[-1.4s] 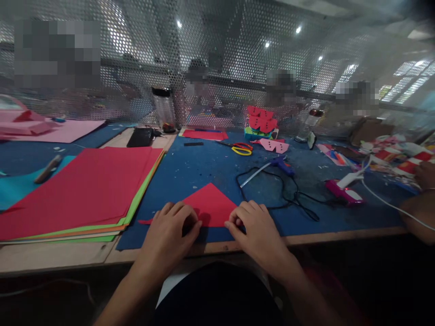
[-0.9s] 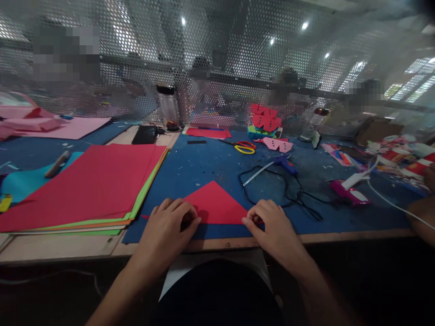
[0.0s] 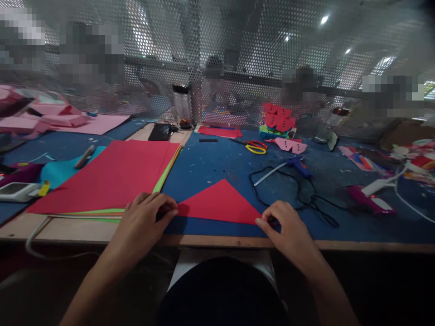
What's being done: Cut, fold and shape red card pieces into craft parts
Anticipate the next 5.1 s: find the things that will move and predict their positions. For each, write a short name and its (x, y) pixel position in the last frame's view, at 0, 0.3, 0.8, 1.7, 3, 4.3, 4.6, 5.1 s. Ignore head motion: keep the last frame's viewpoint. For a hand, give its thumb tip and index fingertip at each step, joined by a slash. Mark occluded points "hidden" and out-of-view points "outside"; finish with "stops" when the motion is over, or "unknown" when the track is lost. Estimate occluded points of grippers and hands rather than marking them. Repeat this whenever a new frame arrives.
left hand: (175, 208)/(174, 209) (175, 208)/(174, 207) (168, 204)/(170, 205) (161, 204)/(170, 202) (209, 216)/(212, 219) (201, 216)/(200, 220) (196, 214)/(193, 217) (188, 212)/(187, 214)
right hand: (258, 218)/(265, 225) (260, 219)/(267, 224) (265, 218)/(269, 218) (270, 223)/(262, 218) (238, 220)/(235, 222) (249, 221)/(253, 225) (249, 221)/(257, 225) (251, 219)/(257, 224)

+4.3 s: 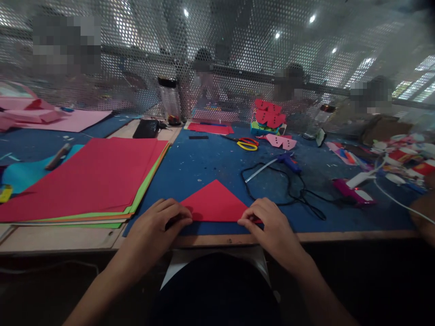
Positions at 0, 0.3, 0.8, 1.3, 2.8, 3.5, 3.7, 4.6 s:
left hand: (191, 216)/(190, 220) (185, 214)/(182, 217) (177, 213)/(176, 215) (172, 212)/(168, 214) (165, 211)/(166, 211) (165, 222)/(177, 214) (178, 236)/(180, 218) (193, 248)/(196, 221)
right hand: (240, 219)/(245, 222) (240, 219)/(249, 222) (242, 217)/(249, 221) (244, 217)/(253, 221) (255, 213)/(257, 213) stops

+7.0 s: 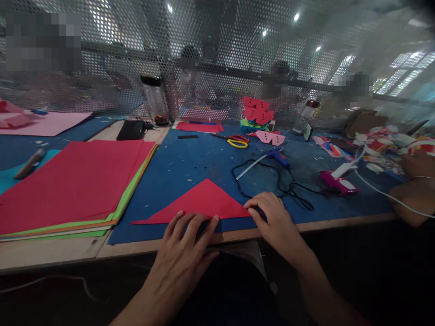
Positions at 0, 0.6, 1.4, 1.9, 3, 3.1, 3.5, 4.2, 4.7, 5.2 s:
left hand: (210, 243)/(219, 219) (212, 241)/(218, 219) (209, 240)/(220, 219) (210, 241)/(219, 219) (174, 252)/(185, 232) (167, 255)/(173, 230) (163, 236)/(168, 221) (182, 216)/(183, 221) (184, 216)/(181, 224) (182, 214)/(178, 218)
right hand: (252, 209)/(247, 209) (223, 212)/(221, 212) (255, 212)/(248, 210) (271, 211)/(258, 202) (235, 221)/(227, 222) (235, 221)/(228, 222) (231, 220)/(227, 220) (229, 217)/(227, 219) (228, 215)/(228, 219) (230, 212)/(231, 215)

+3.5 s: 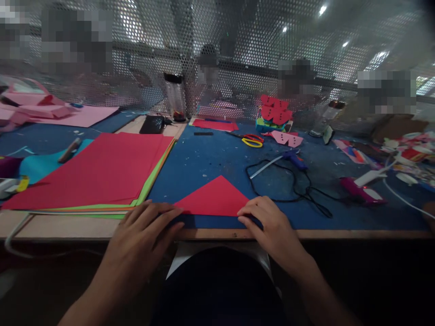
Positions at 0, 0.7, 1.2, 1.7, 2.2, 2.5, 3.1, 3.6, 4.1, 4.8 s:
left hand: (180, 225)/(184, 212) (197, 209)/(197, 213) (199, 208)/(195, 216) (196, 207)/(192, 210) (193, 206)/(195, 208) (191, 213)/(208, 212) (206, 235)/(215, 211) (214, 236)/(216, 213) (210, 232)/(222, 213) (193, 238)/(203, 215)
right hand: (243, 217)/(240, 217) (241, 214)/(239, 216) (241, 212)/(240, 216) (243, 209)/(244, 212) (247, 209)/(244, 211) (250, 209)/(245, 209) (256, 209)/(248, 205) (266, 210)/(255, 207) (256, 220)/(243, 209) (232, 225)/(223, 214)

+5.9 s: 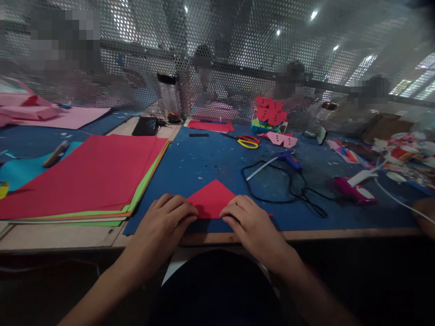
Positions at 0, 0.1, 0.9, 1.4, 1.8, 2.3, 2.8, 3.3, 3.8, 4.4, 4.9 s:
left hand: (195, 213)/(197, 217) (194, 213)/(196, 217) (195, 211)/(194, 217) (204, 233)/(209, 217) (208, 238)/(211, 220) (202, 243)/(210, 219) (196, 244)/(204, 226) (181, 246)/(187, 223) (172, 235)/(177, 221) (191, 215)/(194, 218) (190, 214)/(192, 219)
right hand: (227, 216)/(220, 218) (227, 216)/(219, 217) (228, 211)/(227, 214) (228, 214)/(225, 215) (218, 231)/(212, 220) (249, 225)/(241, 219) (253, 222)/(248, 217) (253, 221)/(248, 217) (250, 221)/(248, 218) (248, 215)/(248, 216) (240, 215)/(239, 218)

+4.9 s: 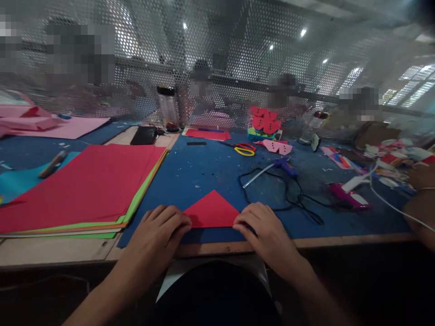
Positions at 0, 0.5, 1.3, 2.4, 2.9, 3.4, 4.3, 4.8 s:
left hand: (187, 223)/(188, 229) (188, 224)/(187, 231) (188, 222)/(187, 226) (189, 225)/(186, 233) (191, 222)/(183, 226) (185, 230)/(199, 226) (204, 250)/(207, 231) (200, 255)/(207, 228)
right hand: (237, 224)/(237, 227) (237, 223)/(239, 227) (239, 220)/(240, 225) (236, 226)/(236, 229) (235, 221)/(240, 225) (240, 219)/(243, 223) (211, 249)/(203, 227) (236, 240)/(230, 224)

